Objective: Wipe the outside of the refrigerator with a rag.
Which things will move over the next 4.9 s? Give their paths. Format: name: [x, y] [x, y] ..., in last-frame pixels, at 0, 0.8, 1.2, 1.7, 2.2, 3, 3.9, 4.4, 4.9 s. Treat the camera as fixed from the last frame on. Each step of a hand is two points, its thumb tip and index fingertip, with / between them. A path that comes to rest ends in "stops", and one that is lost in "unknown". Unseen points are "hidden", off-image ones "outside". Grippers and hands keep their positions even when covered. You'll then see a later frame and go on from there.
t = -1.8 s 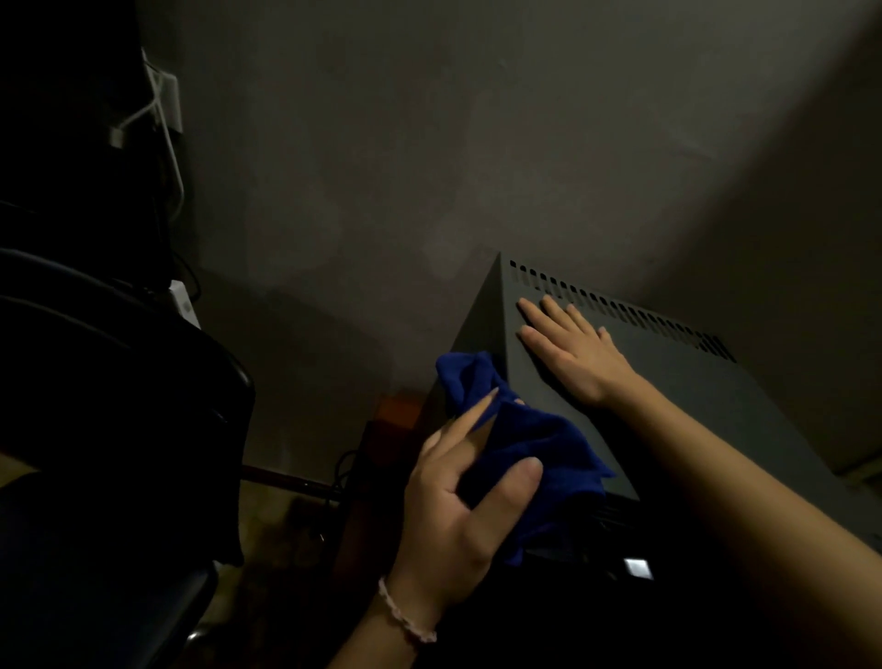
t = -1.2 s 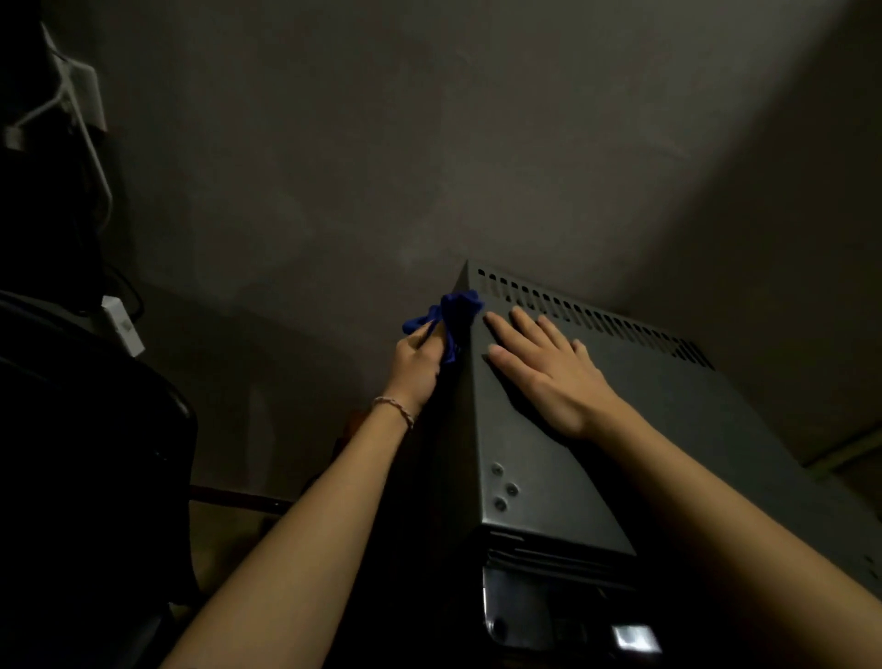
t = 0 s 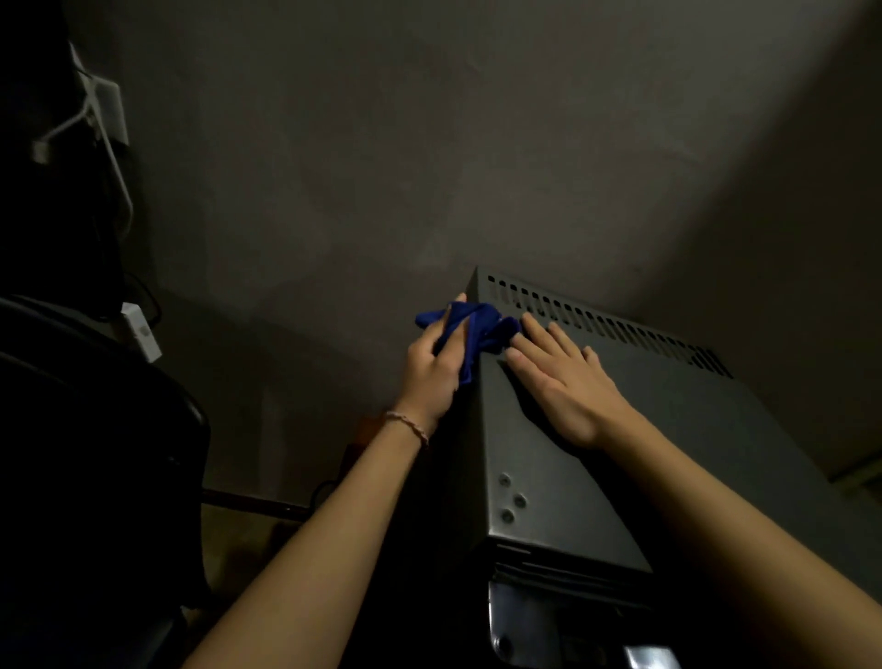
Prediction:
blue rag: [474, 328] [456, 448] [476, 362] [467, 285] [455, 462] [465, 306] [417, 569] [429, 397] [405, 417]
left hand: [468, 321]/[464, 304] [474, 488]/[482, 437] [474, 360]/[482, 341] [463, 281]/[469, 308] [466, 496]/[473, 451] [463, 307]/[468, 330] [426, 615]/[441, 548] [446, 422]/[456, 394] [407, 427]/[416, 429]
right hand: [511, 348]/[503, 318] [503, 354]/[498, 316] [506, 353]/[498, 315] [504, 353]/[498, 316] [505, 353]/[499, 316] [505, 353]/[500, 315] [477, 409]/[484, 358] [480, 411]/[483, 357] [480, 415]/[478, 352]

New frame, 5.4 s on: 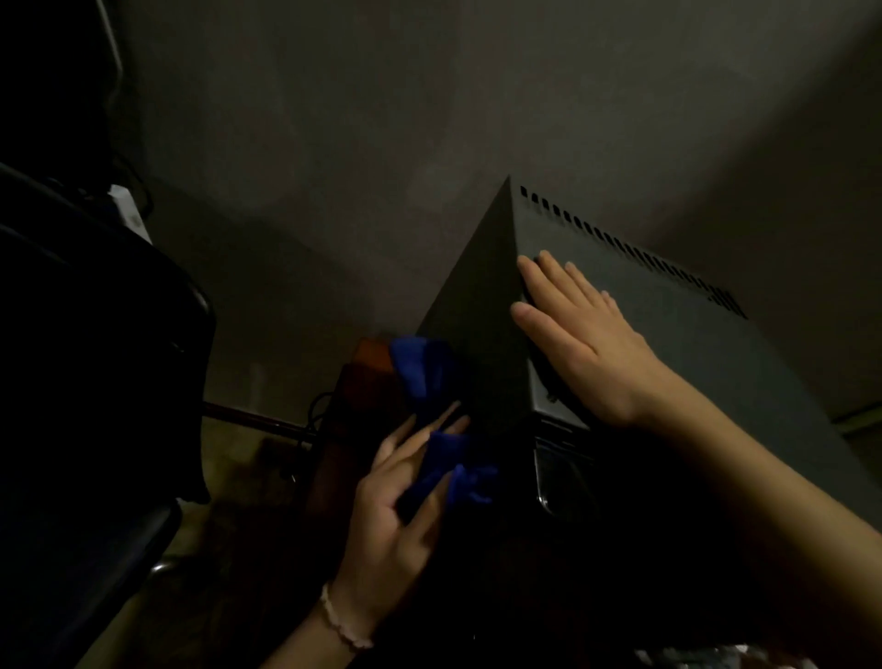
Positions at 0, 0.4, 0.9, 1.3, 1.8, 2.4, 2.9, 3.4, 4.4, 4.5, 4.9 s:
blue rag: [438, 421] [471, 269] [397, 363] [381, 452] [436, 363] [391, 379] [374, 470] [453, 409] [385, 400] [379, 425] [391, 443]
left hand: [455, 465]/[470, 414] [476, 292]/[492, 269] [402, 381]/[416, 387] [394, 477]/[406, 461] [458, 389]/[463, 356] [396, 387]/[407, 399] [385, 494]/[399, 476] [471, 430]/[476, 389] [394, 413]/[408, 421] [386, 439]/[402, 437] [413, 465]/[422, 471]

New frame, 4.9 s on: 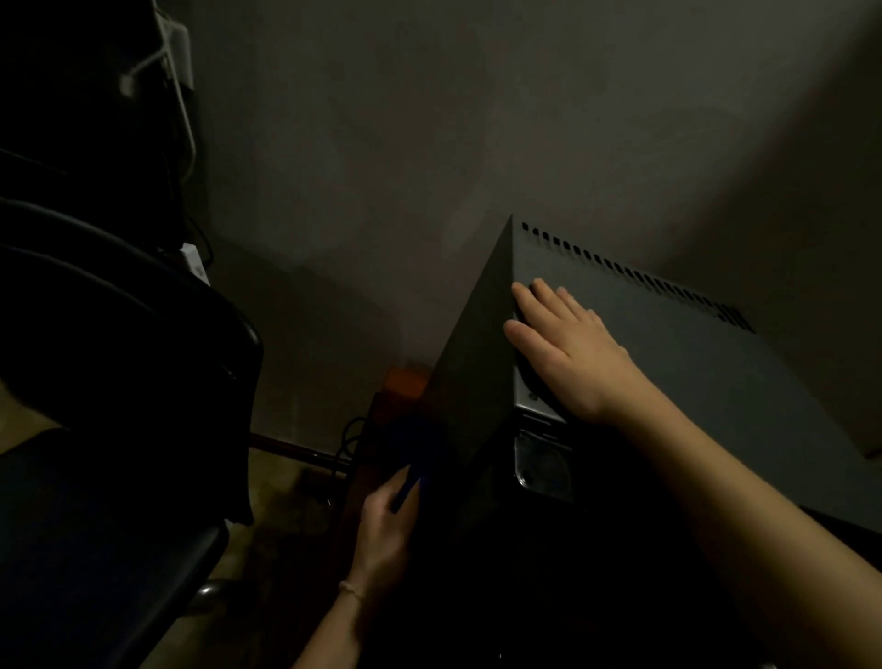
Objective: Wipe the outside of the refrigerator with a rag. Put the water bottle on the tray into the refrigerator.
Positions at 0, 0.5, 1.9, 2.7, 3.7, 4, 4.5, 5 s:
blue rag: [411, 452] [492, 433] outside outside stops
black mini fridge door: [641, 566] [641, 566] [641, 566] [641, 566] [641, 566] [641, 566] [641, 566] [585, 593]
left hand: [429, 471]/[439, 478] [496, 453]/[503, 461] outside outside outside outside outside/[826, 615] outside/[677, 512]
right hand: [510, 319]/[515, 277] [562, 394]/[544, 349] outside outside outside outside outside outside

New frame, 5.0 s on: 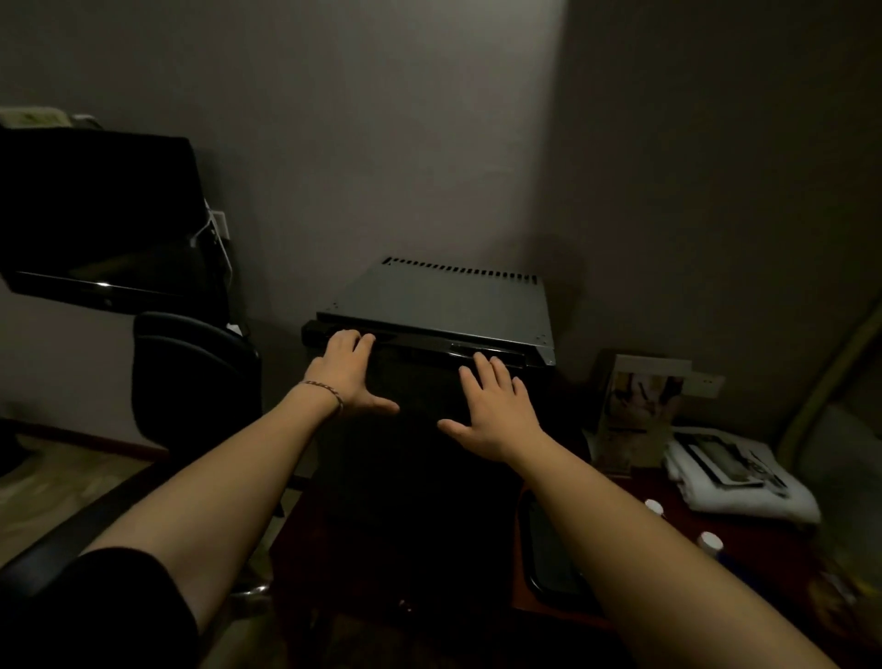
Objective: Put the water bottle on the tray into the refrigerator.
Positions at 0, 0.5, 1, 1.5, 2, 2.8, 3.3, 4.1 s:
black mini fridge door: [420, 441] [412, 500] [532, 668] [647, 635] [680, 610] [669, 583] stops
clear water bottle with white cap: [653, 570] [653, 570] [653, 570] [653, 570] [653, 570] [653, 570] [659, 577] outside
clear water bottle with white cap: [695, 568] [695, 568] [695, 568] [695, 568] [695, 568] [695, 568] [697, 572] outside
left hand: [398, 407]/[370, 332] [399, 453]/[356, 381] outside/[548, 588] outside/[819, 639] outside/[874, 599] [750, 588]/[694, 536] [690, 558]/[669, 532] outside/[812, 653]
right hand: [443, 420]/[462, 362] [453, 458]/[477, 391] outside/[677, 559] outside/[835, 612] [829, 635]/[813, 560] [768, 586]/[734, 532] [715, 565]/[692, 531] outside

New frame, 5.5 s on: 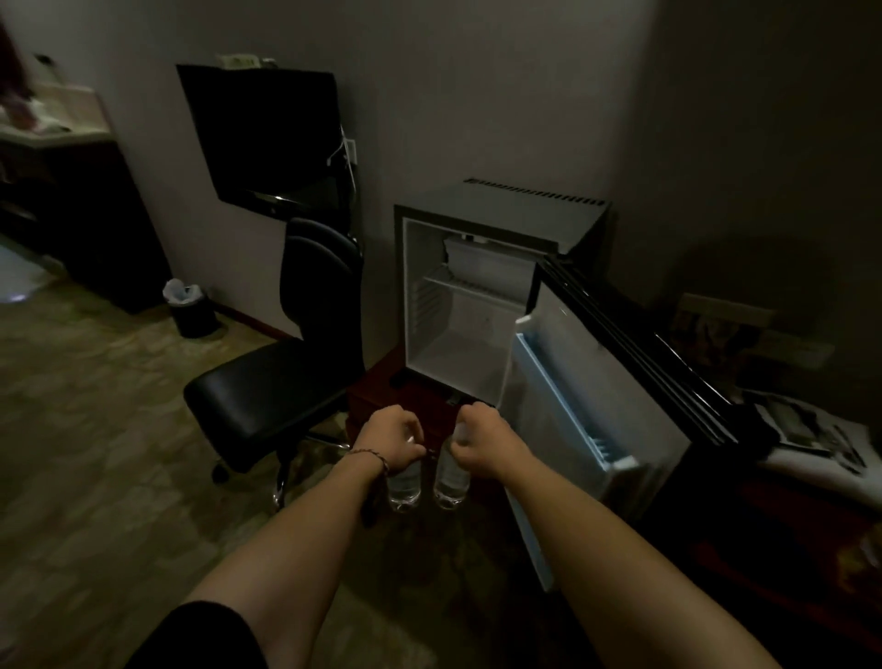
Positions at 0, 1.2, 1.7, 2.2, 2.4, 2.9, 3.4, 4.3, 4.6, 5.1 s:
clear water bottle with white cap: [404, 476] hidden hidden [441, 326] [453, 318] stops
clear water bottle with white cap: [452, 472] hidden hidden [465, 331] [472, 325] stops

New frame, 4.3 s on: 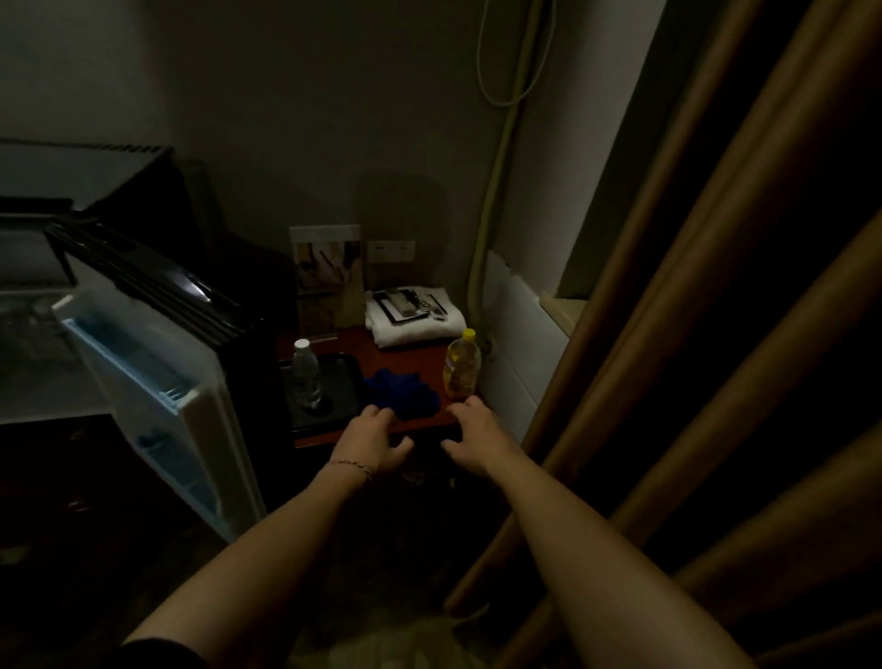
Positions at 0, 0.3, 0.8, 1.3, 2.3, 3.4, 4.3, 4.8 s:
clear water bottle with white cap: hidden [258, 381] [258, 381] [268, 397] [313, 406] outside outside outside
clear water bottle with white cap: [307, 374] [307, 374] [307, 374] [307, 374] [356, 378] [266, 634] outside [22, 367]
left hand: [411, 437]/[395, 422] [390, 373]/[370, 362] [329, 319]/[302, 313] [274, 338]/[250, 338] [318, 358]/[303, 359] [196, 606]/[183, 609] outside outside
right hand: [441, 440]/[446, 412] [429, 384]/[430, 362] [374, 335]/[373, 318] [318, 341]/[313, 326] [349, 358]/[352, 352] [250, 603]/[239, 588] outside outside

